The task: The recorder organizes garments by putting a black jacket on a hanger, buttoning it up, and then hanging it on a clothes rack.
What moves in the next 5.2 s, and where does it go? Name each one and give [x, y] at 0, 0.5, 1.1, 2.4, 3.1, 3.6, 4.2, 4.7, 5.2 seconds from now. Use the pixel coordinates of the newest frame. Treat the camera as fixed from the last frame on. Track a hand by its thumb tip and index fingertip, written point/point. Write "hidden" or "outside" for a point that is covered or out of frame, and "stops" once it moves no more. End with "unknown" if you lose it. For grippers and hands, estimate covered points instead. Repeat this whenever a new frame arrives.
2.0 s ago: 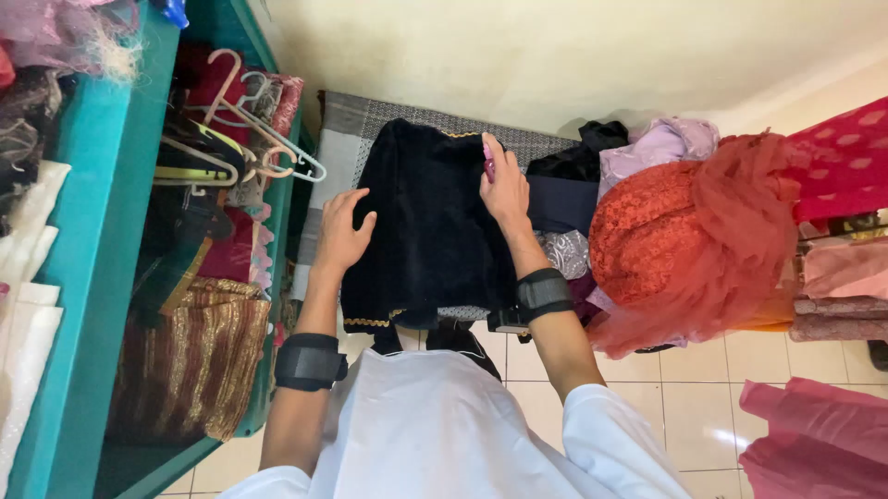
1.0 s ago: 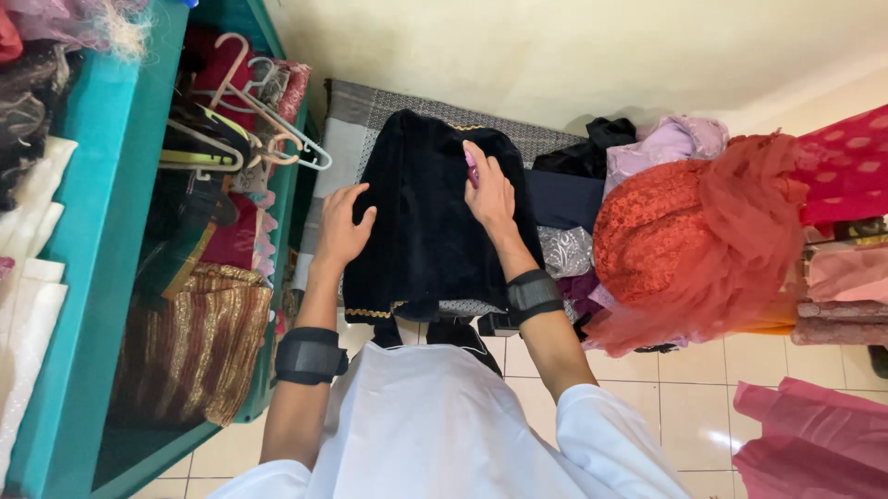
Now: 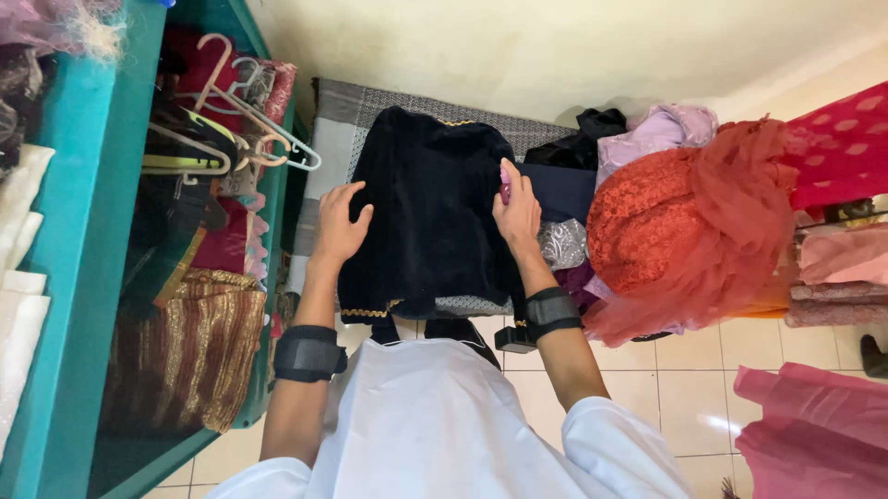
small pink spray bottle: [505, 187] [521, 198] [528, 212] [555, 232] [559, 279] [554, 300] [514, 295] [466, 293] [457, 273]
left hand: [369, 208]/[361, 182] [369, 212]/[361, 187] [371, 214]/[363, 189] [380, 229]/[372, 203] [388, 284]/[380, 259] [375, 315]/[366, 290] [359, 328]/[347, 303] [340, 343]/[327, 320] [319, 340]/[304, 316]
right hand: [499, 195]/[505, 158] [515, 207]/[523, 172] [522, 219]/[533, 186] [547, 238]/[566, 209] [552, 284]/[571, 257] [547, 306]/[564, 279] [510, 304]/[521, 274] [462, 304]/[464, 272] [454, 286]/[453, 254]

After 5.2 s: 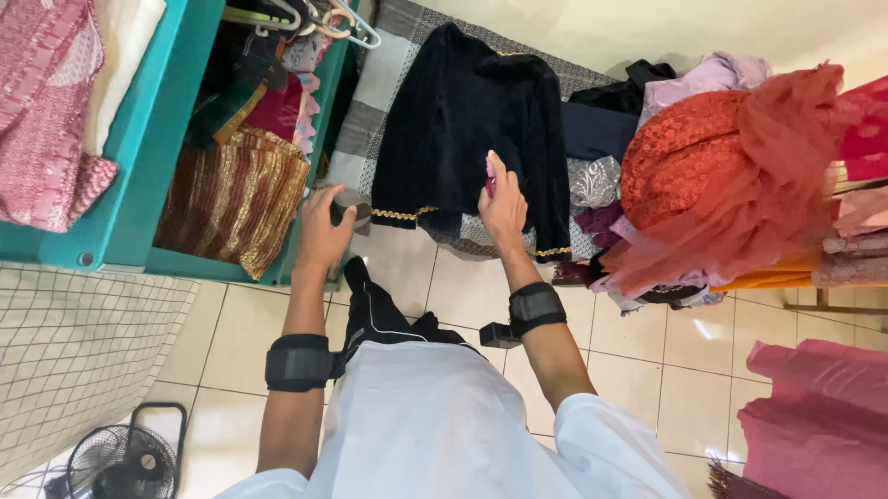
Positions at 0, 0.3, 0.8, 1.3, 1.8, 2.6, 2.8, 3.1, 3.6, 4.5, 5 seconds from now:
black velvet jacket with gold trim: [469, 133] [469, 133] [469, 133] [469, 133] [469, 133] [469, 133] [469, 133] [470, 137] [449, 138] [462, 142] [460, 117]
small pink spray bottle: [491, 177] [495, 157] [491, 145] [493, 114] [598, 29] [584, 42] stops
left hand: [354, 210]/[343, 185] [349, 205]/[338, 181] [351, 192]/[340, 170] [389, 143]/[383, 119] [421, 89]/[417, 67] [399, 109]/[396, 90] [409, 109]/[406, 88] [422, 100]/[419, 78] [438, 90]/[433, 69] [448, 91]/[442, 88] [430, 23]/[424, 22]
right hand: [487, 188]/[492, 150] [490, 171]/[496, 130] [488, 159]/[492, 119] [489, 123]/[498, 79] [582, 30]/outside [597, 17]/outside [583, 29]/[597, 14] [553, 89]/[563, 81] [465, 95]/[469, 88] [485, 40]/[461, 24] [513, 9]/outside

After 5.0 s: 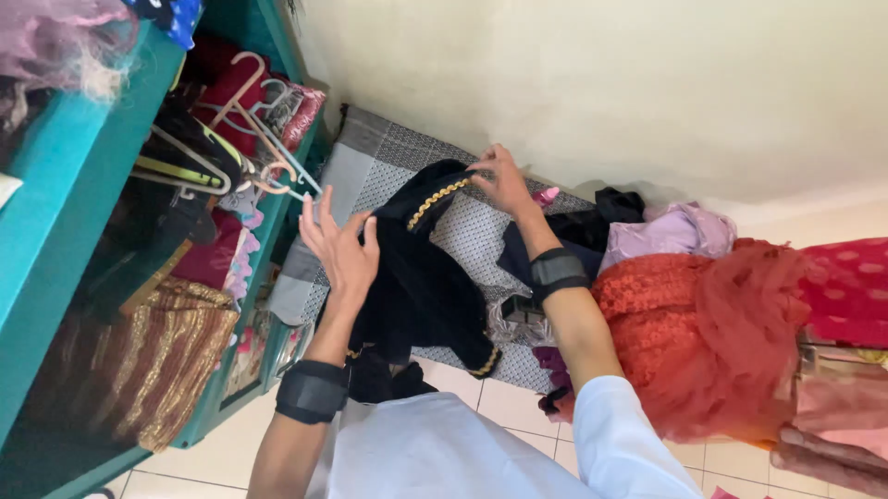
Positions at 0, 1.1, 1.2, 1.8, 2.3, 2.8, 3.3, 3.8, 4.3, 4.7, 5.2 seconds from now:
black velvet jacket with gold trim: [413, 270] [399, 397] [392, 410] [382, 492] outside outside outside [452, 487] [446, 307] [454, 259] [458, 263]
left hand: [373, 221]/[367, 218] [330, 321]/[322, 323] [323, 337]/[316, 336] [311, 380]/[303, 384] [316, 387]/[313, 387] [276, 469]/[265, 468] [351, 410]/[343, 412] [371, 363]/[368, 363] [413, 199]/[409, 178] [440, 215]/[441, 193] [449, 217]/[442, 215]
right hand: [470, 181]/[470, 170] [514, 340]/[536, 347] [507, 360]/[529, 364] [523, 427]/[541, 436] [546, 438]/[562, 447] outside [577, 456]/[593, 469] [612, 446]/[632, 457] [527, 215]/[536, 216] [505, 218]/[508, 202] [512, 202]/[513, 196]

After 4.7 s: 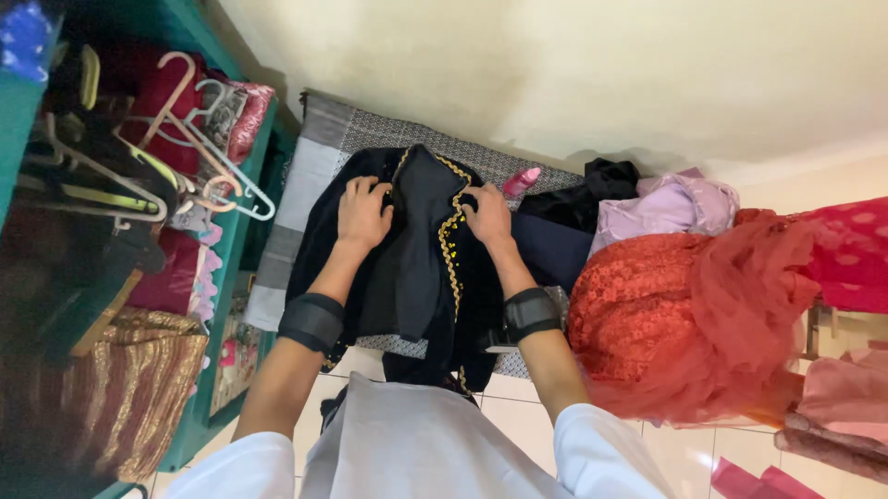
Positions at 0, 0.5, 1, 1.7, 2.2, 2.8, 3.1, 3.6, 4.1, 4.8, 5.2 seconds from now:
black velvet jacket with gold trim: [409, 256] [415, 260] [397, 274] [379, 279] [379, 279] [379, 279] [379, 279] [417, 273] [426, 269] stops
white plastic hanger: [104, 187] [104, 187] [104, 187] [104, 187] [161, 205] [263, 183] [465, 157] [510, 184] [503, 187] [509, 189] [457, 178]
left hand: [390, 211]/[388, 187] [403, 210]/[395, 209] [378, 215]/[373, 215] [264, 261]/[255, 269] [239, 281]/[237, 281] [257, 271]/[256, 261] [336, 262]/[333, 247] [403, 218]/[393, 213] [409, 200]/[402, 203] [415, 191]/[408, 191] [402, 156]/[394, 160]
right hand: [463, 207]/[465, 190] [468, 189]/[470, 183] [416, 176]/[421, 168] [181, 223]/[186, 210] [180, 200]/[192, 196] [402, 196]/[398, 195] [543, 237]/[543, 226] [587, 224]/[585, 216] [582, 213]/[579, 206] [585, 217]/[582, 209] [537, 200]/[534, 192]

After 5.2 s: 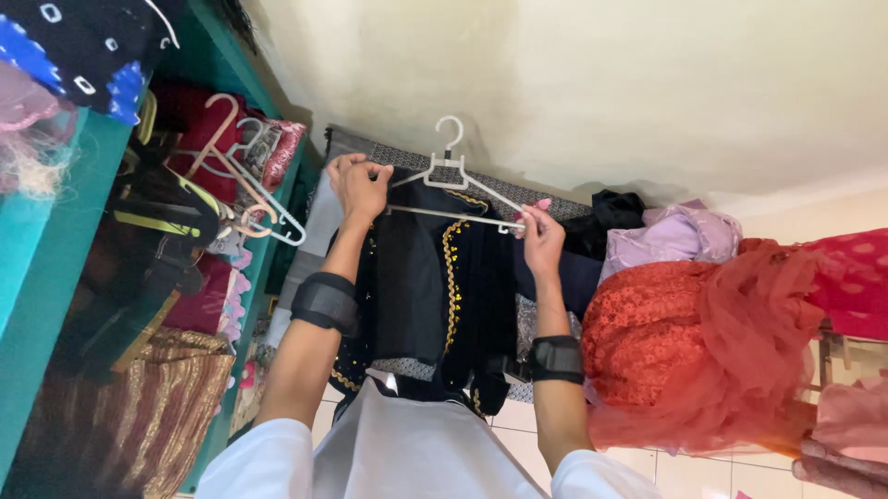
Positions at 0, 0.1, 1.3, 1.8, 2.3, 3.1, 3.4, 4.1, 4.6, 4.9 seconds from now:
black velvet jacket with gold trim: [416, 288] [415, 287] [408, 285] [402, 288] [399, 290] [418, 283] [416, 286] [400, 288] [394, 305] [391, 310]
white plastic hanger: [445, 193] [434, 192] [410, 193] [399, 193] [392, 189] [416, 208] [429, 208] [421, 209] stops
left hand: [390, 172]/[383, 176] [392, 172]/[385, 175] [373, 193]/[369, 182] [358, 190]/[357, 181] [353, 192]/[352, 182] [381, 201]/[381, 189] [399, 203]/[398, 192] [347, 290]/[342, 269] [334, 361]/[330, 340] [328, 390]/[323, 364]
right hand: [525, 214]/[522, 207] [512, 213]/[509, 207] [487, 211]/[485, 200] [426, 249]/[445, 229] [433, 240]/[442, 232] [533, 224]/[528, 221] [484, 224]/[481, 224] [447, 295]/[463, 273] [434, 374]/[441, 369] [430, 387]/[437, 382]

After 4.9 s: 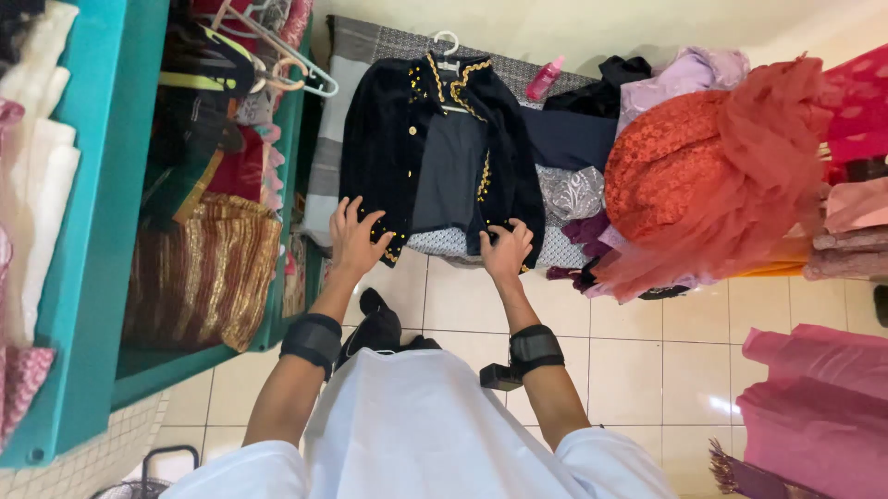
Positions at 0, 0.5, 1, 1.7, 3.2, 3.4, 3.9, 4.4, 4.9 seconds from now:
left hand: [389, 236]/[380, 212] [383, 256]/[376, 236] [385, 242]/[376, 219] [424, 229]/[398, 223] [380, 224]/[374, 218] [405, 227]/[403, 217] [416, 226]/[413, 220] [419, 214]/[413, 213] [424, 199]/[415, 203]
right hand: [482, 234]/[489, 229] [430, 230]/[433, 226] [455, 241]/[461, 216] [508, 211]/[510, 204] [445, 222]/[449, 207] [454, 227]/[459, 214] [436, 218]/[446, 211] [449, 203]/[451, 201] [443, 206]/[446, 201]

